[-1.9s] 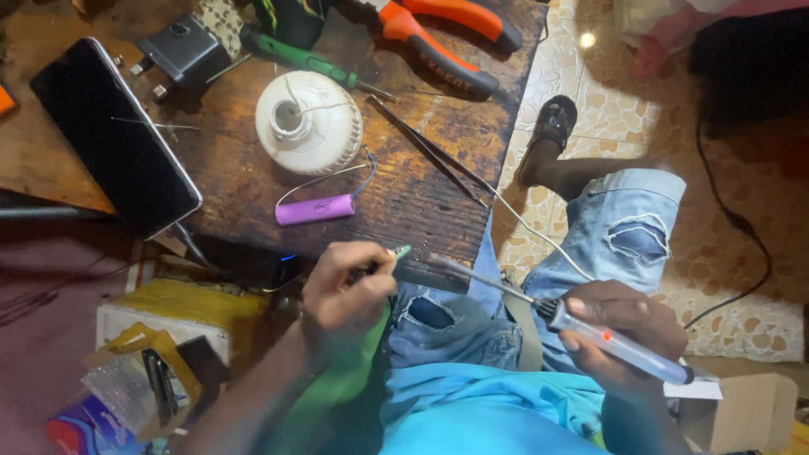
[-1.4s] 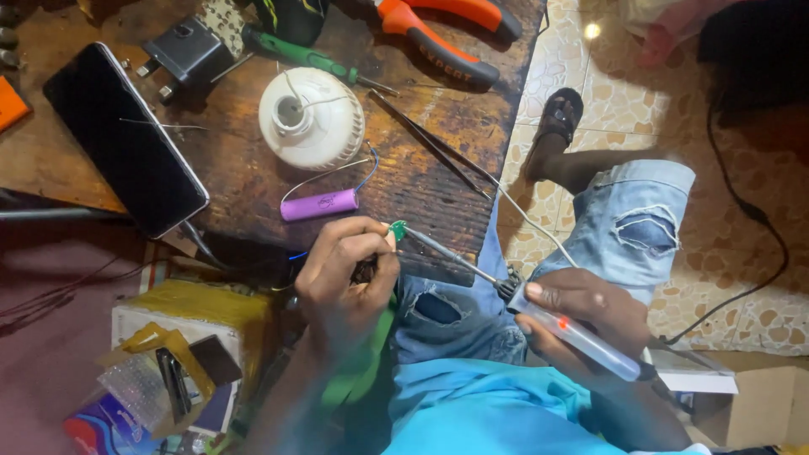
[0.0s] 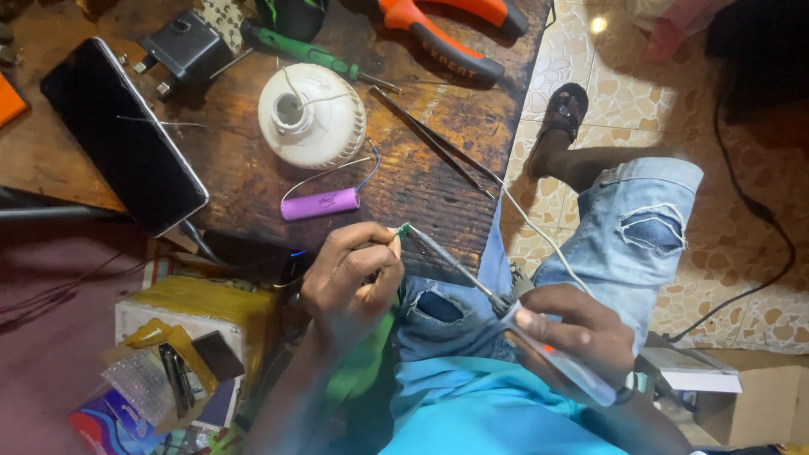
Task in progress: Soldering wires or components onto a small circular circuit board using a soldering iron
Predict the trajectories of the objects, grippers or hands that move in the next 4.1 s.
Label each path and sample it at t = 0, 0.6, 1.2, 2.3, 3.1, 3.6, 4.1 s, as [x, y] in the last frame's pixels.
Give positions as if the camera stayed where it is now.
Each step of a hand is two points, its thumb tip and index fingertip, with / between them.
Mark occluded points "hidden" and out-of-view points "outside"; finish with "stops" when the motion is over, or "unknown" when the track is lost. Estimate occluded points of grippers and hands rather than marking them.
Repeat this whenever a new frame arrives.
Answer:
small round green circuit board: [402, 231] [403, 227] [403, 227] [428, 248] stops
soldering iron with translucent handle: [521, 321] [528, 316] [526, 312] [570, 318] [572, 307] [566, 310] [565, 313]
left hand: [395, 239]/[393, 258] [392, 234]/[390, 245] [396, 235]/[392, 254] [439, 286]/[425, 282] [432, 281]/[422, 283] [435, 283]/[423, 283] [437, 286]/[422, 284]
right hand: [508, 334]/[521, 312] [511, 329]/[532, 307] [513, 329]/[532, 296] [560, 327]/[574, 299] [562, 317]/[580, 291] [556, 317]/[573, 293] [556, 322]/[572, 295]

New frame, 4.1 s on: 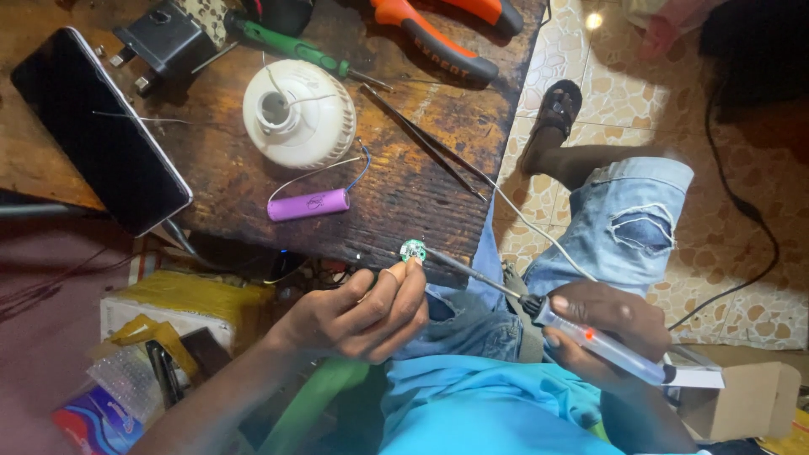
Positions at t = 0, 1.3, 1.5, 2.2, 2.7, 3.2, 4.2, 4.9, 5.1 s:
small round green circuit board: [412, 252] [387, 235] [389, 232] [387, 233] [388, 233] [386, 236] [384, 236] [392, 241] [394, 241]
soldering iron with translucent handle: [555, 317] [522, 318] [518, 316] [517, 314] [511, 317] [510, 324] [510, 318] [515, 337] [519, 340]
left hand: [424, 291]/[409, 288] [380, 244]/[377, 252] [385, 245]/[378, 253] [383, 246]/[378, 257] [383, 245]/[381, 258] [378, 243]/[376, 255] [376, 242]/[373, 253] [385, 255]/[379, 269] [391, 267]/[387, 277]
right hand: [545, 326]/[562, 299] [512, 331]/[534, 301] [504, 332]/[527, 301] [504, 328]/[528, 299] [497, 334]/[521, 306] [493, 342]/[514, 317] [498, 337]/[520, 305] [499, 353]/[519, 330] [507, 355]/[527, 332]

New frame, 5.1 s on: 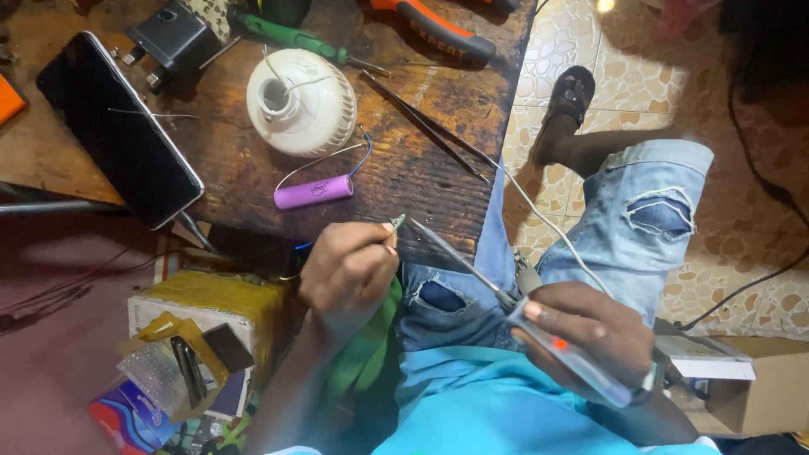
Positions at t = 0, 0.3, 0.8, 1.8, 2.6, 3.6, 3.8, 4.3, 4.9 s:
small round green circuit board: [397, 221] [410, 233] [420, 231] [417, 233] [416, 232] [379, 222] [377, 221] [384, 213] [383, 215]
soldering iron with translucent handle: [527, 318] [569, 307] [562, 298] [559, 297] [558, 293] [626, 143] [669, 220] [516, 284] [516, 284]
left hand: [395, 247]/[391, 257] [421, 267]/[419, 273] [425, 257]/[424, 265] [425, 269]/[421, 262] [424, 265]/[419, 260] [370, 231]/[362, 251] [369, 225]/[360, 241] [376, 218]/[378, 226] [374, 217]/[383, 223]
right hand: [515, 335]/[534, 309] [558, 323]/[578, 293] [552, 315]/[571, 286] [547, 307]/[567, 282] [549, 306]/[567, 284] [627, 155]/[652, 146] [635, 205]/[662, 190] [548, 260]/[576, 236] [508, 287]/[524, 256]

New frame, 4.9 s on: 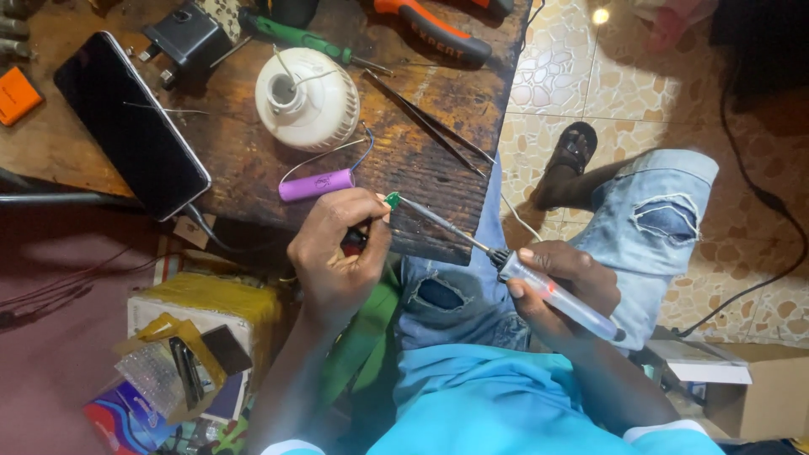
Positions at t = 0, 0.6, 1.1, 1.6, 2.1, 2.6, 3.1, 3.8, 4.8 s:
small round green circuit board: [391, 201] [393, 200] [398, 202] [412, 221] [409, 220] [409, 217] [397, 203] [398, 202] [409, 212]
soldering iron with translucent handle: [517, 270] [508, 280] [513, 302] [556, 285] [542, 277] [557, 272] [532, 281] [526, 276] [544, 296]
left hand: [382, 204]/[391, 208] [387, 203]/[393, 212] [385, 210]/[388, 215] [419, 239]/[427, 259] [413, 226]/[421, 251] [417, 234]/[419, 253] [387, 203]/[398, 228] [391, 202]/[401, 230] [407, 233]/[408, 240]
right hand: [509, 274]/[525, 242] [496, 303]/[506, 272] [504, 317]/[520, 291] [551, 293]/[557, 262] [542, 284]/[552, 255] [550, 287]/[567, 258] [520, 295]/[533, 265] [505, 294]/[509, 267] [533, 315]/[552, 285]

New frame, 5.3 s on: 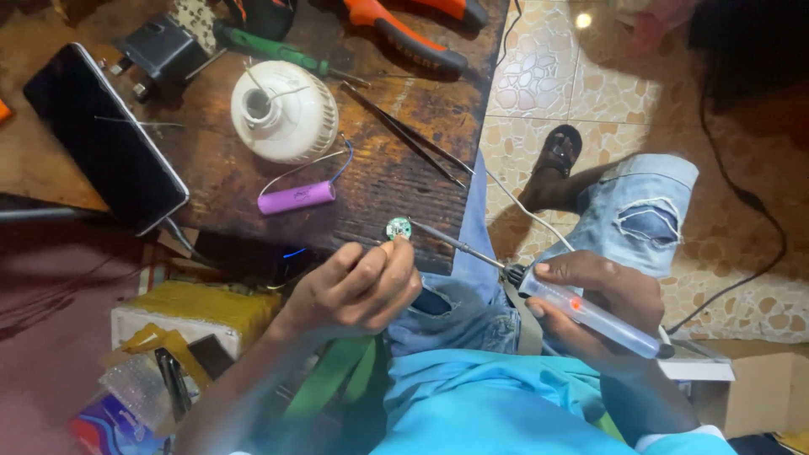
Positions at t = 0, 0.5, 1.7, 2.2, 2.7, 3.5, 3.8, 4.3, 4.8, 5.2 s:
small round green circuit board: [398, 229] [400, 228] [410, 229] [410, 230] [364, 247] [369, 227] stops
soldering iron with translucent handle: [537, 284] [535, 280] [543, 275] [584, 279] [569, 318] [497, 292] [489, 298] [499, 305] [494, 298] [514, 304]
left hand: [411, 260]/[399, 272] [402, 259]/[404, 251] [404, 250]/[414, 242] [399, 248]/[409, 245] [345, 250]/[341, 286] [358, 236]/[361, 262] stops
right hand: [531, 302]/[545, 272] [527, 298]/[543, 269] [506, 295]/[521, 266] [534, 299]/[554, 266] [551, 331]/[569, 297] [485, 314]/[498, 281] [478, 318]/[489, 285] [486, 324]/[498, 292] [483, 318]/[493, 286] [500, 324]/[514, 295]

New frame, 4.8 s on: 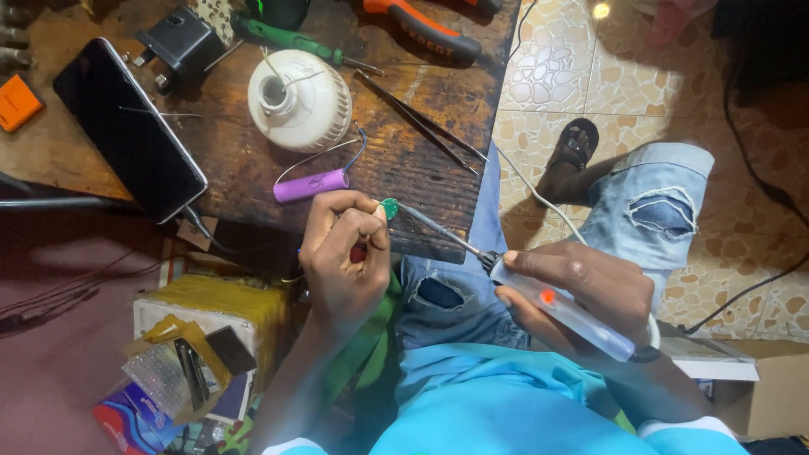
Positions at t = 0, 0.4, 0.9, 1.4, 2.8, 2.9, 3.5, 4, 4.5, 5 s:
soldering iron with translucent handle: [513, 276] [534, 281] [609, 299] [520, 281] [517, 296] [516, 293] [513, 286] [515, 284] [515, 280] [515, 293]
left hand: [379, 216]/[382, 244] [378, 218]/[380, 245] [369, 218]/[376, 231] [377, 211]/[375, 223] [386, 211]/[378, 233] stops
right hand: [501, 295]/[512, 263] [518, 302]/[533, 272] [600, 314]/[614, 286] [523, 304]/[522, 271] [495, 314]/[514, 284] [496, 311]/[513, 281] [497, 307]/[514, 271] [501, 306]/[514, 271] [500, 303]/[516, 269] [500, 312]/[510, 280]

